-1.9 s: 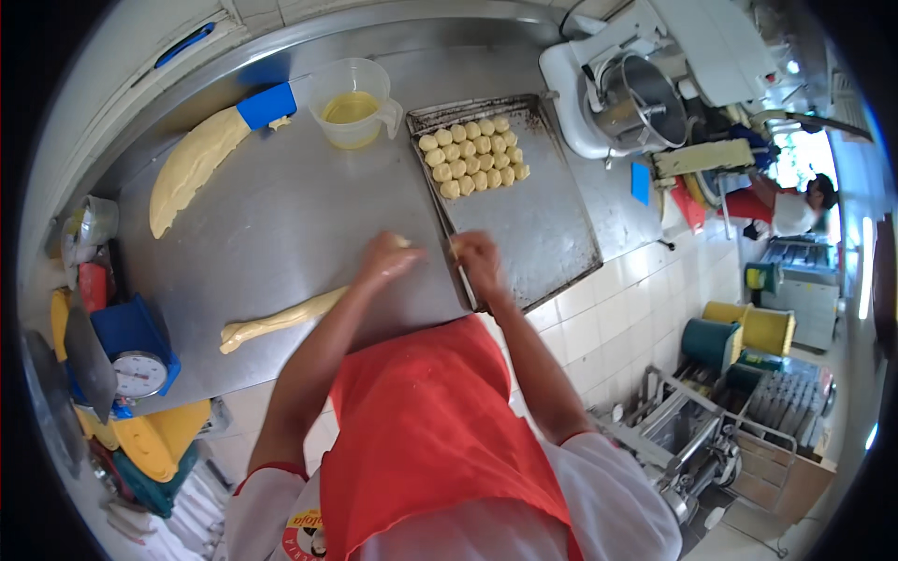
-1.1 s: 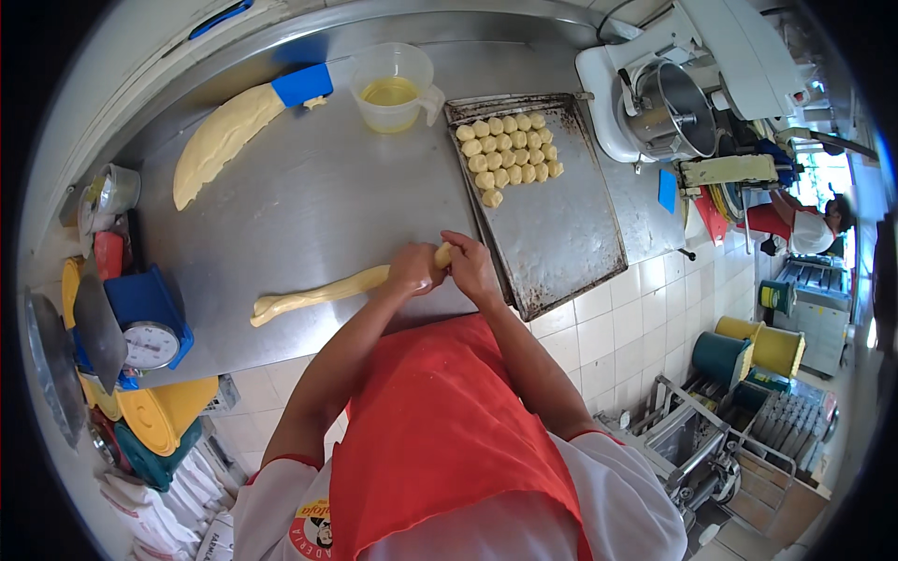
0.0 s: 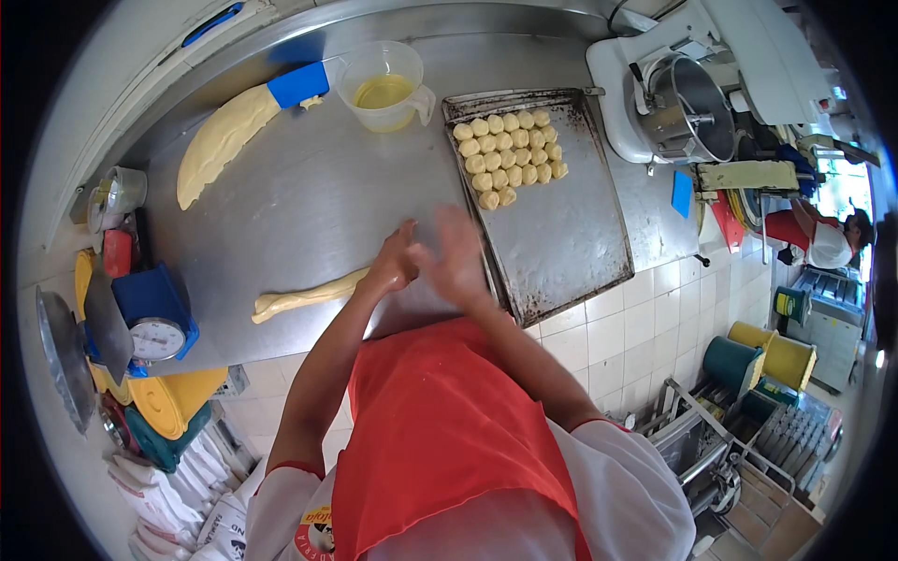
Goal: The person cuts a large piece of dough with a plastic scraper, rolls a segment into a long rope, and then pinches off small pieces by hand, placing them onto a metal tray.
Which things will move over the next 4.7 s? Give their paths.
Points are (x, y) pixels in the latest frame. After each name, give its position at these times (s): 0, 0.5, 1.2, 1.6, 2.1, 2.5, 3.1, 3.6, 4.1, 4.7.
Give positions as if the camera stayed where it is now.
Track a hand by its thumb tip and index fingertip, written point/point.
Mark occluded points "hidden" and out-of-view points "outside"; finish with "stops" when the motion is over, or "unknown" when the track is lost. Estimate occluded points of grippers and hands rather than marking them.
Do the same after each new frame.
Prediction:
short dough rope: (334, 289) (329, 286) (358, 281) (352, 286) (356, 284) (381, 273) (371, 279) (363, 280) (397, 273) (398, 273)
small dough ball: hidden hidden (521, 234) (525, 193) stops
small dough ball: hidden hidden hidden hidden hidden (546, 231) (543, 192) stops
small dough ball: hidden hidden hidden hidden hidden hidden hidden (457, 299) (555, 187) (558, 189)
left hand: (413, 269)/(413, 227) (413, 278)/(406, 242) (470, 260)/(451, 255) (425, 269)/(430, 230) (439, 271)/(433, 267) (483, 254)/(468, 247) (448, 275)/(449, 239) (435, 253)/(425, 254) (462, 263)/(468, 227) (469, 272)/(463, 264)
right hand: (433, 231)/(457, 204) (406, 247)/(408, 243) (522, 233)/(516, 226) (492, 214)/(505, 205) (444, 246)/(446, 250) (543, 230)/(534, 221) (452, 255)/(448, 247) (449, 274)/(453, 283) (549, 189)/(560, 187) (478, 243)/(482, 246)

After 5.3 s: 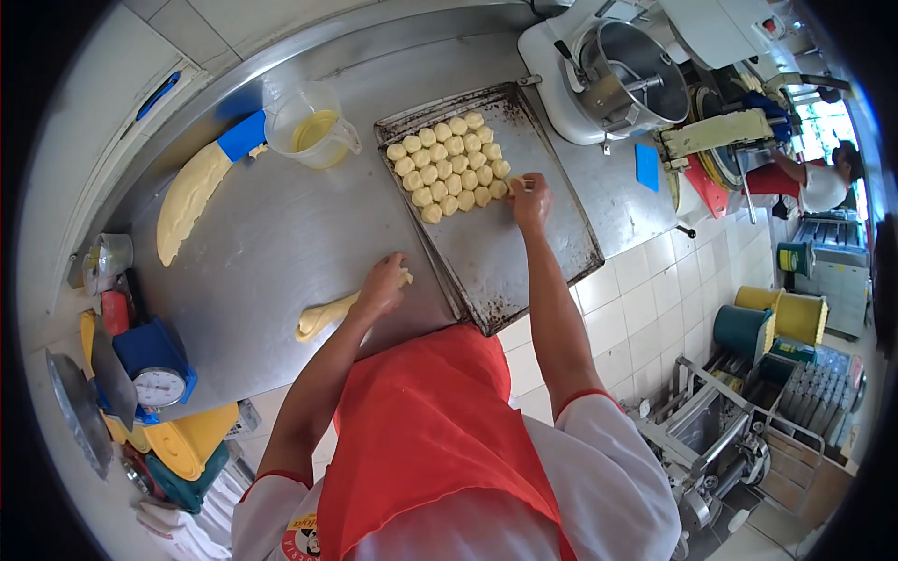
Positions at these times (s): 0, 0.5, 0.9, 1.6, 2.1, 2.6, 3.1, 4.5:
short dough rope: (348, 303) (341, 308) (339, 309) (329, 312) (344, 308) (355, 307) (341, 313) (372, 306)
small dough ball: hidden hidden (405, 318) (437, 231) stops
left hand: (398, 289)/(398, 256) (404, 296)/(399, 264) (391, 277)/(389, 276) (380, 295)/(378, 258) (391, 298)/(387, 294) (404, 299)/(408, 269) (394, 307)/(393, 290) (420, 296)/(417, 292)
right hand: (517, 179)/(520, 181) (398, 283)/(395, 272) (399, 301)/(405, 303) (415, 256)/(435, 233) (387, 280)/(396, 287) (458, 218)/(469, 216) (386, 285)/(390, 279) (418, 275)/(426, 277)

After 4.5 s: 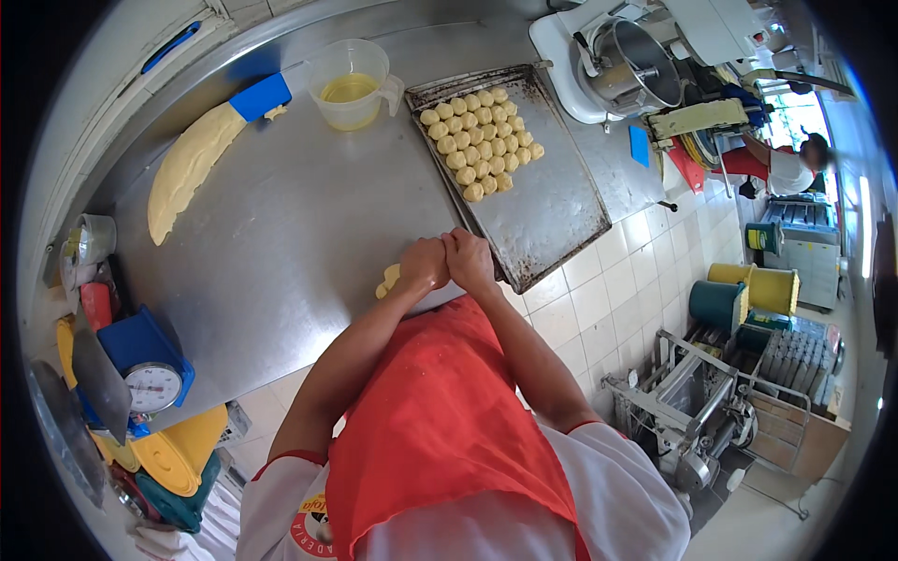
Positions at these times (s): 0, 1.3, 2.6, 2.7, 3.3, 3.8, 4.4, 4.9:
short dough rope: (396, 273) (384, 287) hidden hidden hidden (320, 209) (360, 249) (396, 256)
left hand: (443, 262)/(438, 259) (430, 263)/(422, 263) (425, 264)/(421, 255) (430, 259)/(427, 256) (397, 283)/(369, 256) (338, 166)/(289, 158) (360, 260)/(361, 236) (404, 267)/(400, 264)
right hand: (447, 237)/(453, 240) (425, 240)/(431, 240) (424, 237)/(429, 236) (434, 231)/(440, 237) (535, 188)/(535, 186) (543, 207)/(550, 205) (366, 241)/(362, 236) (414, 273)/(419, 279)

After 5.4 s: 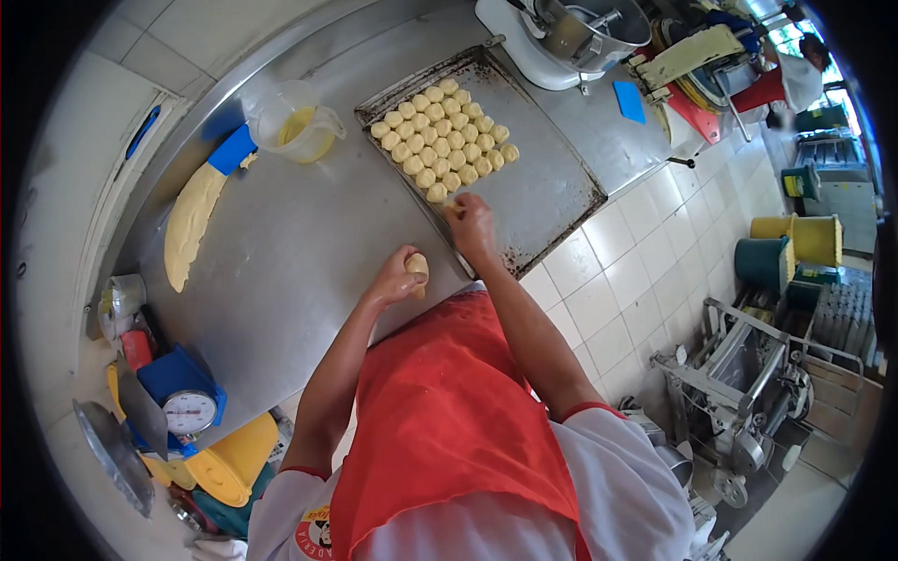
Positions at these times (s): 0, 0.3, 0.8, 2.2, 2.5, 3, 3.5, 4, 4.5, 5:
short dough rope: (417, 268) (430, 256) hidden (422, 225) (429, 239) (452, 239) hidden hidden hidden hidden
small dough ball: hidden hidden hidden (455, 303) (490, 191) (478, 187) (478, 187) (478, 187) (478, 187) hidden
small dough ball: hidden hidden hidden hidden hidden hidden (465, 323) (491, 182) (494, 180) hidden
left hand: (425, 280)/(419, 255) (437, 275)/(426, 231) (445, 260)/(438, 258) (432, 252)/(425, 251) (424, 254)/(422, 229) (456, 256)/(451, 227) (443, 243)/(435, 244) (405, 262)/(400, 271) (377, 308)/(372, 310) (212, 318)/(221, 317)
right hand: (449, 210)/(457, 201) (434, 240)/(436, 232) (453, 229)/(460, 239) (461, 260)/(463, 258) (482, 192)/(490, 183) (458, 234)/(457, 228) (448, 300)/(449, 304) (491, 179)/(499, 174) (498, 189)/(505, 196) (297, 223)/(290, 210)

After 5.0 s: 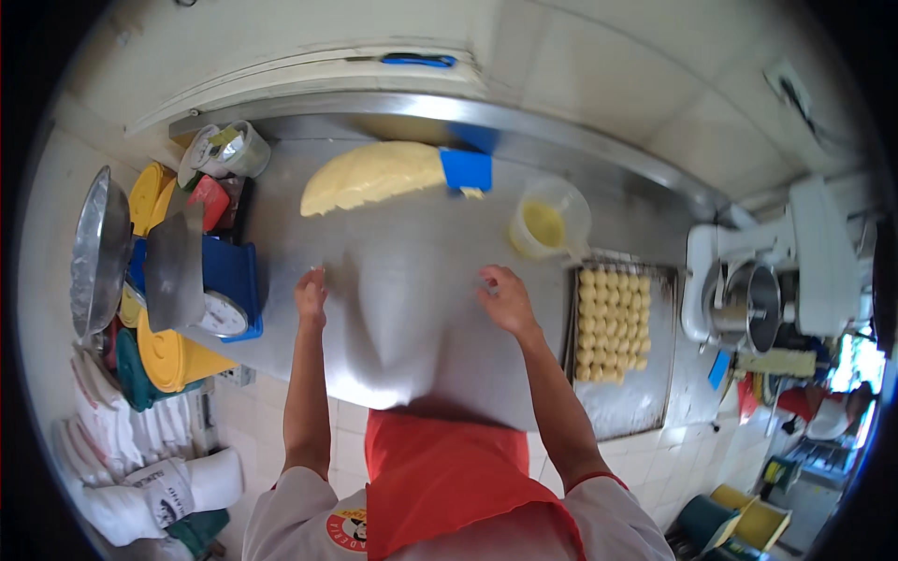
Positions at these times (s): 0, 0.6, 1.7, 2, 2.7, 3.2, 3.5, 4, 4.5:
blue plastic scraper: (466, 170) (469, 164) (332, 177) (338, 204) (345, 222) (394, 190) (426, 160) (434, 192) (469, 193)
long thick dough strip: hidden hidden (353, 194) (368, 207) (387, 227) (380, 228) (387, 226) stops
left hand: (318, 265)/(323, 269) (322, 201)/(316, 205) (351, 218)/(338, 204) (371, 231)/(359, 210) (394, 255)/(391, 229) (430, 234)/(425, 206) (450, 220)/(447, 194) (456, 253)/(459, 239) (433, 266)/(440, 237)
right hand: (482, 290)/(484, 273) (480, 176)/(474, 160) (345, 177)/(345, 174) (358, 204)/(358, 201) (366, 217)/(364, 216) (412, 193)/(410, 194) (440, 166)/(434, 168) (455, 188)/(453, 185) (465, 206)/(474, 181)

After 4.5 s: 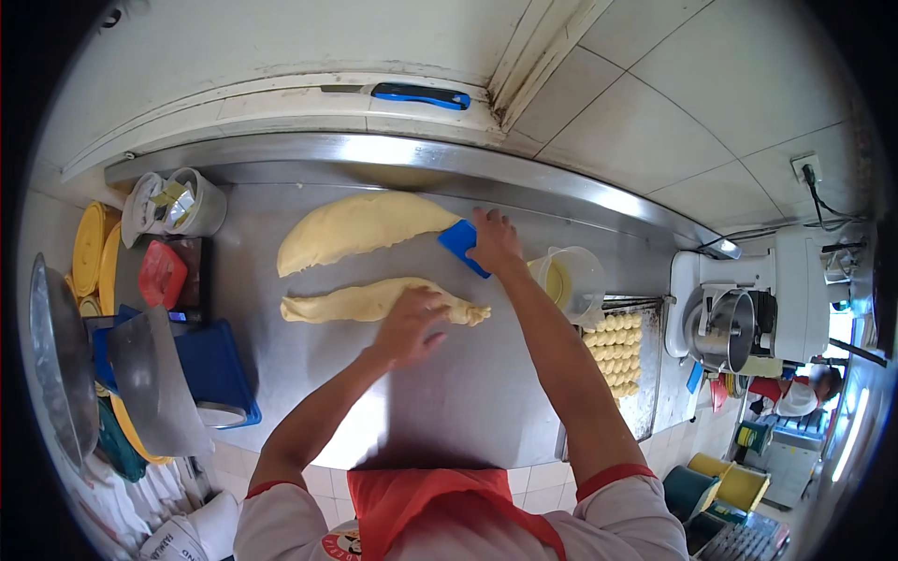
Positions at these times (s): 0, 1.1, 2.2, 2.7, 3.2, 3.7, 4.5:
long thick dough strip: (382, 299) (413, 378) (447, 403) (449, 410) (437, 410) (431, 408) (438, 417)
small dough ball: hidden hidden hidden hidden hidden (564, 471) (599, 413)
left hand: (440, 338)/(444, 307) (458, 360)/(438, 326) (506, 374)/(496, 346) (509, 422)/(522, 398) (535, 429)/(533, 418) (528, 418)/(523, 410) (522, 424)/(532, 403)
right hand: (460, 258)/(466, 228) (490, 370)/(509, 347) (511, 386)/(526, 363) (542, 425)/(551, 405) (550, 421)/(549, 412) (556, 450)/(547, 450) (535, 412)/(532, 403)

